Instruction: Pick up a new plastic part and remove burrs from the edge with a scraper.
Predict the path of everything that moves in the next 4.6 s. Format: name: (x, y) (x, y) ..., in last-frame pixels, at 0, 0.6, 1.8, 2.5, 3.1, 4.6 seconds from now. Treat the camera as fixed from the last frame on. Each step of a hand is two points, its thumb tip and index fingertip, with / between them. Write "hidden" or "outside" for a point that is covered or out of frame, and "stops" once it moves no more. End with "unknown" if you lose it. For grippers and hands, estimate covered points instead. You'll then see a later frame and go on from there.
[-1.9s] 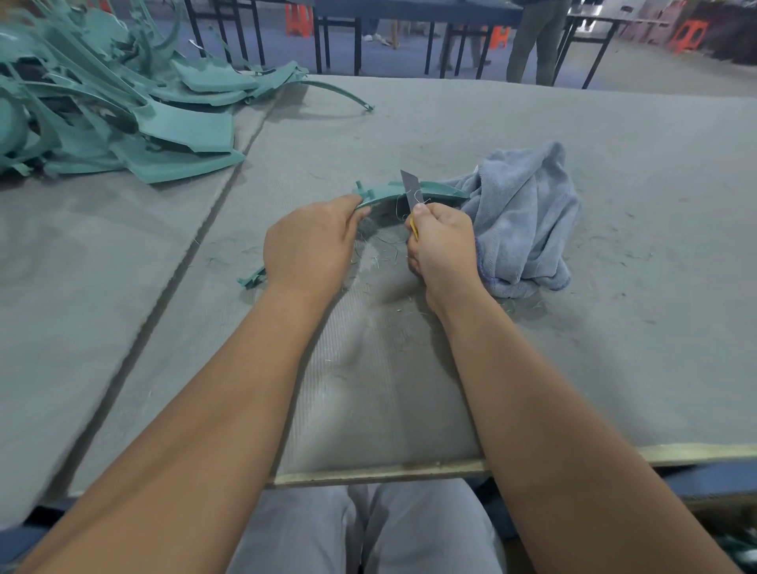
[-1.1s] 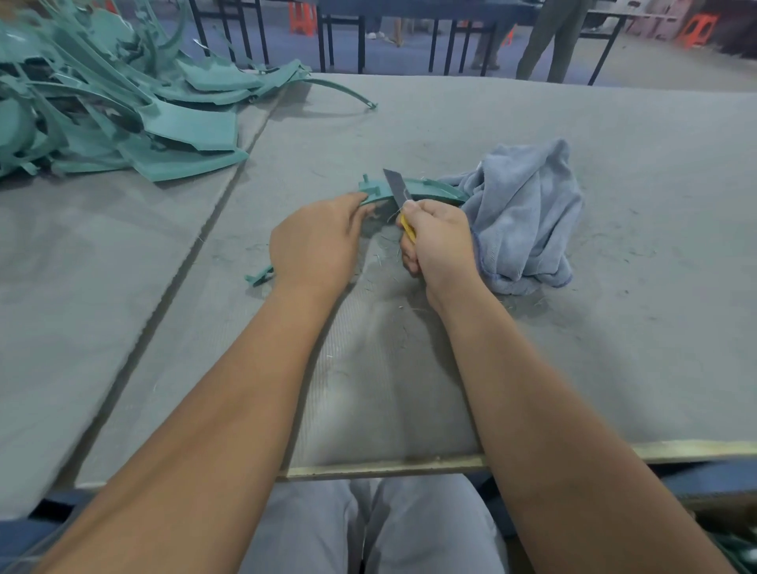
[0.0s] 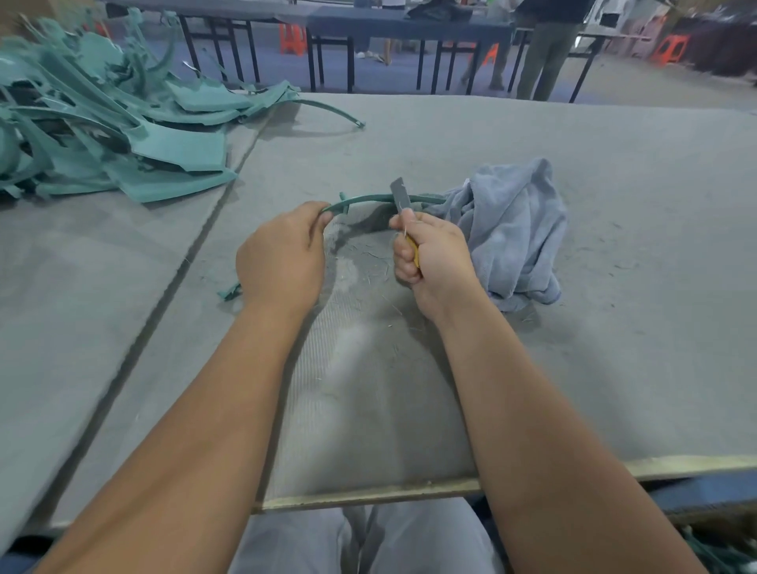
teal plastic panel with curved arm: (371, 199) (374, 201) (376, 199) (376, 203) (373, 206) (374, 177)
yellow-handled scraper knife: (406, 218) (436, 218) (448, 217) (428, 221) (401, 212) (416, 197)
left hand: (319, 206)/(322, 215) (324, 208)/(330, 211) (321, 206)/(325, 213) (323, 209)/(329, 209) (348, 221)/(347, 219) (321, 187)/(315, 207)
right hand: (404, 214)/(396, 227) (433, 216)/(425, 224) (450, 227)/(455, 242) (430, 228)/(439, 243) (408, 220)/(409, 233) (422, 206)/(412, 229)

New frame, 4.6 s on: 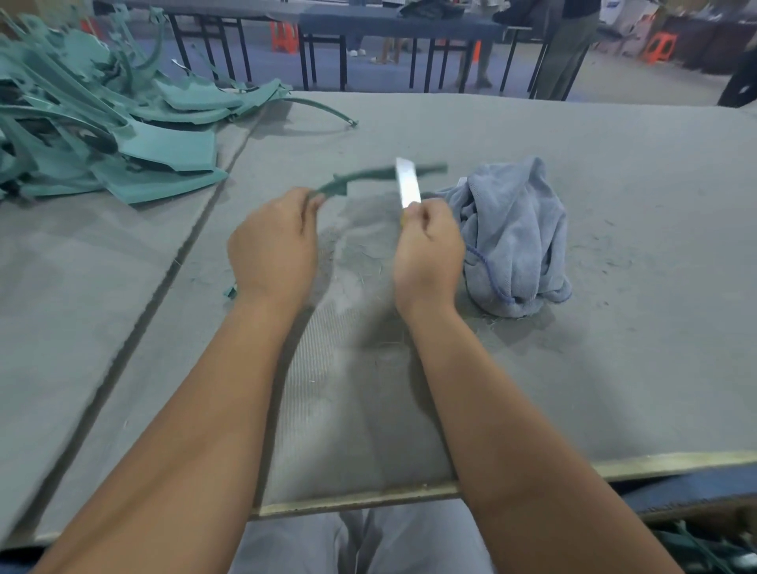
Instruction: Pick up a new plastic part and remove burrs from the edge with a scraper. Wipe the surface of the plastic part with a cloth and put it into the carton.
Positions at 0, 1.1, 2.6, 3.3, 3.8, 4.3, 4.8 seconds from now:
teal plastic panel with curved arm: (367, 176) (331, 171) (353, 175) (323, 181) (312, 185) (334, 211) (363, 211)
yellow-handled scraper knife: (409, 196) (396, 241) stops
grey-blue cloth: (511, 237) (480, 241) (450, 235) (466, 242) (489, 237) (467, 238) (488, 246)
left hand: (314, 187)/(308, 208) (299, 208)/(320, 208) (317, 213)/(327, 204) (308, 204)/(319, 208) (281, 203)/(286, 188) (344, 244)/(350, 220) (348, 241)/(356, 211)
right hand: (415, 206)/(406, 229) (467, 193)/(476, 204) (460, 174)/(463, 153) (337, 227)/(336, 219) (437, 197)/(428, 197) (350, 200)/(345, 195) (427, 183)/(424, 188)

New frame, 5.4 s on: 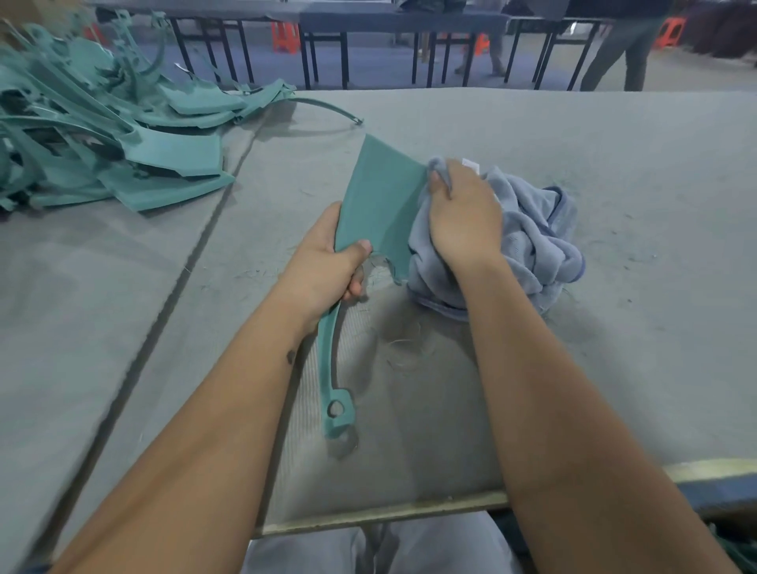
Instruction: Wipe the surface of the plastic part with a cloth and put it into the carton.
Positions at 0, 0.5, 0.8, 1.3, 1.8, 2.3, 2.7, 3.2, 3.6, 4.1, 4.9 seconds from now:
teal plastic panel with curved arm: (376, 207) (352, 213) (375, 210) (350, 213) (357, 194) (368, 195) (380, 189) (338, 169) (351, 179) (345, 174) (362, 184)
grey-blue cloth: (503, 240) (484, 232) (504, 240) (481, 230) (487, 241) (502, 236) (483, 245) (498, 245) (493, 246) stops
left hand: (363, 242)/(371, 217) (360, 243)/(367, 222) (360, 241)/(368, 218) (360, 244)/(368, 221) (339, 235)/(338, 210) (351, 240)/(353, 209) (353, 233)/(355, 200) (314, 195)/(320, 184) (320, 202)/(332, 196) (321, 199)/(332, 199) (331, 204)/(351, 205)
right hand: (440, 166)/(435, 186) (378, 174)/(372, 132) (451, 190)/(435, 199) (370, 180)/(361, 137) (499, 168)/(468, 184) (420, 189)/(450, 155) (515, 168)/(492, 199) (408, 205)/(397, 197) (390, 229)/(376, 238) (364, 228)/(363, 239) (378, 220)/(382, 240)

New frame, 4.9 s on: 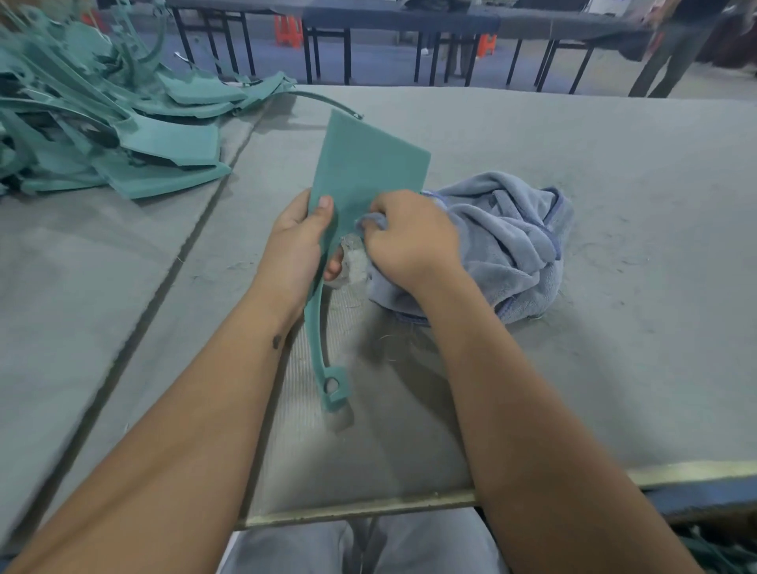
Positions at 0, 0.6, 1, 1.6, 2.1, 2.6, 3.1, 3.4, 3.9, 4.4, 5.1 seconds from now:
teal plastic panel with curved arm: (358, 178) (354, 182) (346, 170) (238, 162) (295, 175) (247, 168) (246, 189) (277, 182) (249, 187) stops
left hand: (327, 197)/(347, 199) (287, 183)/(359, 205) (292, 184)/(358, 208) (230, 193)/(236, 177) (283, 173)/(297, 180) (307, 211)/(304, 204) (306, 199)/(318, 196) (325, 198)/(348, 204) (314, 199)/(332, 189) (309, 205)/(320, 193) (303, 205)/(312, 193)
right hand: (374, 215)/(378, 235) (390, 206)/(391, 203) (334, 210)/(339, 214) (361, 247)/(355, 246) (351, 241)/(362, 262) (370, 203)/(390, 228) (362, 216)/(367, 219) (347, 207)/(350, 213) (388, 197)/(394, 211) (396, 198)/(400, 200) (412, 191)/(418, 198)

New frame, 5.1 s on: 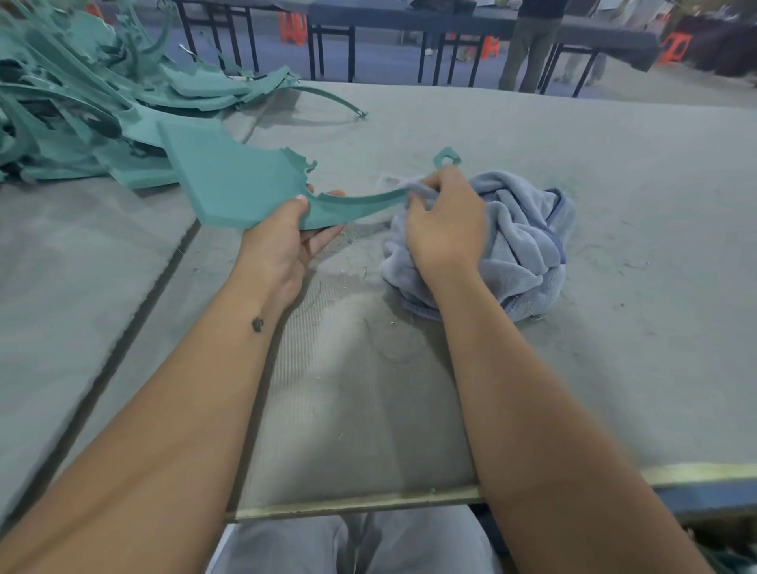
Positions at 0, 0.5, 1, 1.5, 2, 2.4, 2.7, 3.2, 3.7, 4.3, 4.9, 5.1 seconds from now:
teal plastic panel with curved arm: (246, 181) (220, 153) (234, 154) (224, 176) (376, 135) (278, 208) (283, 190) (333, 251) (297, 218) (316, 282) (330, 258) (332, 259)
grey-blue cloth: (493, 245) (479, 242) (478, 245) (472, 246) (471, 246) (476, 245) (481, 244) (484, 242) (477, 240) (470, 238) (481, 242) (488, 243)
left hand: (305, 200)/(314, 187) (279, 181)/(290, 166) (291, 183)/(303, 167) (284, 181)/(293, 172) (309, 186)/(243, 164) (338, 222)/(335, 160) (246, 152)/(243, 115) (300, 216)/(303, 209) (275, 179)/(321, 199) (261, 182)/(332, 202) (291, 191)/(318, 202) (323, 215)/(325, 205)
right hand: (415, 188)/(421, 195) (432, 175)/(436, 167) (449, 185)/(437, 180) (407, 187)/(396, 184) (460, 148)/(458, 175) (364, 178)/(355, 175) (395, 196)/(395, 191) (462, 178)/(465, 142) (305, 266)/(299, 268) (301, 250)/(299, 259) (357, 228)/(348, 232) (352, 246)/(354, 251)

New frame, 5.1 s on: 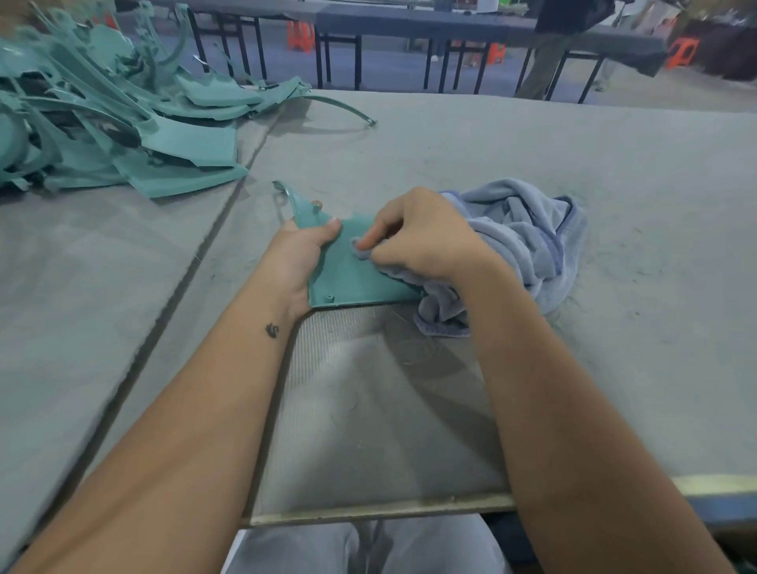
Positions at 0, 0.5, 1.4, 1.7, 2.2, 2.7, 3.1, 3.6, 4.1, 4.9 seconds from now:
teal plastic panel with curved arm: (347, 266) (371, 252) (353, 249) (355, 235) (359, 235) (343, 217) (345, 198) (342, 198) (330, 206) (320, 194)
left hand: (338, 223)/(341, 213) (350, 213)/(344, 178) (326, 211)/(327, 205) (332, 202)/(341, 188) (329, 203)/(333, 183) (308, 190)/(300, 168) (313, 187)/(312, 162) (308, 186)/(315, 168) (289, 196)/(289, 176) (280, 177)/(277, 150)
right hand: (367, 253)/(369, 258) (450, 193)/(438, 183) (452, 210)/(448, 227) (402, 194)/(394, 197) (420, 218)/(425, 219) (419, 214)/(415, 220) (349, 250)/(362, 257) (342, 254)/(350, 261) (346, 270)/(327, 273) (363, 221)/(361, 223)

